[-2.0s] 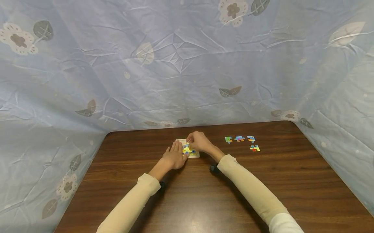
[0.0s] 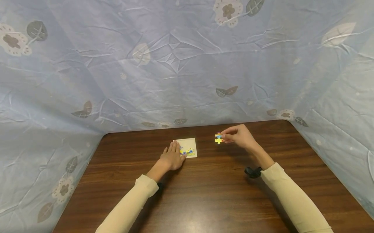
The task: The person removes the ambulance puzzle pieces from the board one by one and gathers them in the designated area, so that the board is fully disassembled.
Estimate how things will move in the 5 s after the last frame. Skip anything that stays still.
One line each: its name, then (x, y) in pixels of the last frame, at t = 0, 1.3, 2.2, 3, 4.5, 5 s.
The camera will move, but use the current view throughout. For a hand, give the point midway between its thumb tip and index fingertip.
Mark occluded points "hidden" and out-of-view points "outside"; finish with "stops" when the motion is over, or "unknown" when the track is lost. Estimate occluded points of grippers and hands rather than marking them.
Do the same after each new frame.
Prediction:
yellow cross-shaped puzzle piece with blue and red top: (219, 138) (239, 147) stops
right hand: (220, 136) (240, 144) (241, 145) (236, 140) (178, 148) (178, 147)

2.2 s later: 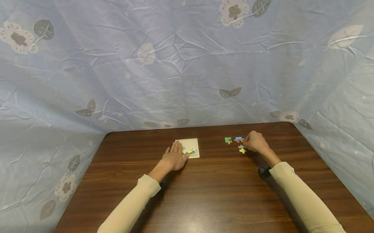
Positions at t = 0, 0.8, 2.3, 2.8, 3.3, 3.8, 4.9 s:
light blue and white puzzle piece: hidden hidden (180, 148) (181, 148) (181, 148) (181, 148) (193, 144)
right hand: (244, 146) (239, 141) (180, 148) (181, 147) (183, 146) (183, 146) (194, 142)

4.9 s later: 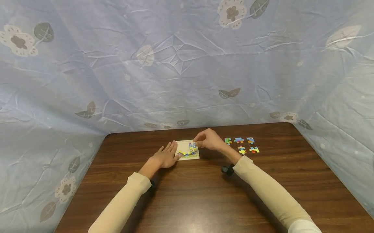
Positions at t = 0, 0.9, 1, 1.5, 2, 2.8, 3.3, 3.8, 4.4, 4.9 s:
light blue and white puzzle piece: (193, 145) (226, 146) (227, 146) (230, 149) stops
right hand: (193, 143) (228, 143) (230, 144) (233, 147) (232, 148) (233, 149) (231, 145) (207, 145) (190, 152) (191, 153)

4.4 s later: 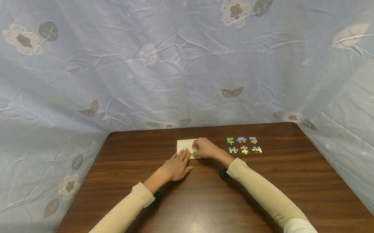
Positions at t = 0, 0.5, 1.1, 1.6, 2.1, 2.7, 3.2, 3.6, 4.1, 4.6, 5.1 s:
yellow-green corner puzzle piece with blue wheel: (195, 153) (195, 153) (195, 153) (195, 152) (198, 150) (218, 142) (237, 145) (251, 152) (260, 159) (263, 160) (263, 161)
right hand: (192, 151) (193, 152) (194, 153) (195, 150) (199, 147) (219, 141) (240, 144) (253, 150) (261, 157) (264, 158) (265, 159)

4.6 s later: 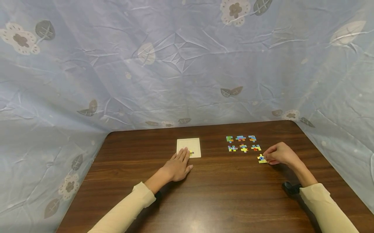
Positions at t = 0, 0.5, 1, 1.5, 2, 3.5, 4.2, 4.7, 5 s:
right hand: (263, 156) (264, 157) (263, 155) (230, 139) (195, 147) (190, 153) (189, 152) (191, 149) (196, 145)

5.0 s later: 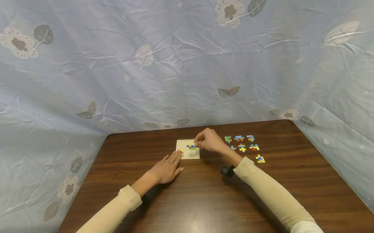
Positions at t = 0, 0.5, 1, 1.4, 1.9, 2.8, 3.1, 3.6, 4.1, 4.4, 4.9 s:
yellow-green edge puzzle piece with blue stripe: (192, 147) (208, 141) (230, 143) (246, 152) (249, 160) stops
right hand: (194, 144) (211, 140) (234, 141) (248, 150) (252, 156) (245, 154) (229, 146) (192, 144) (181, 150) (184, 153) (184, 153)

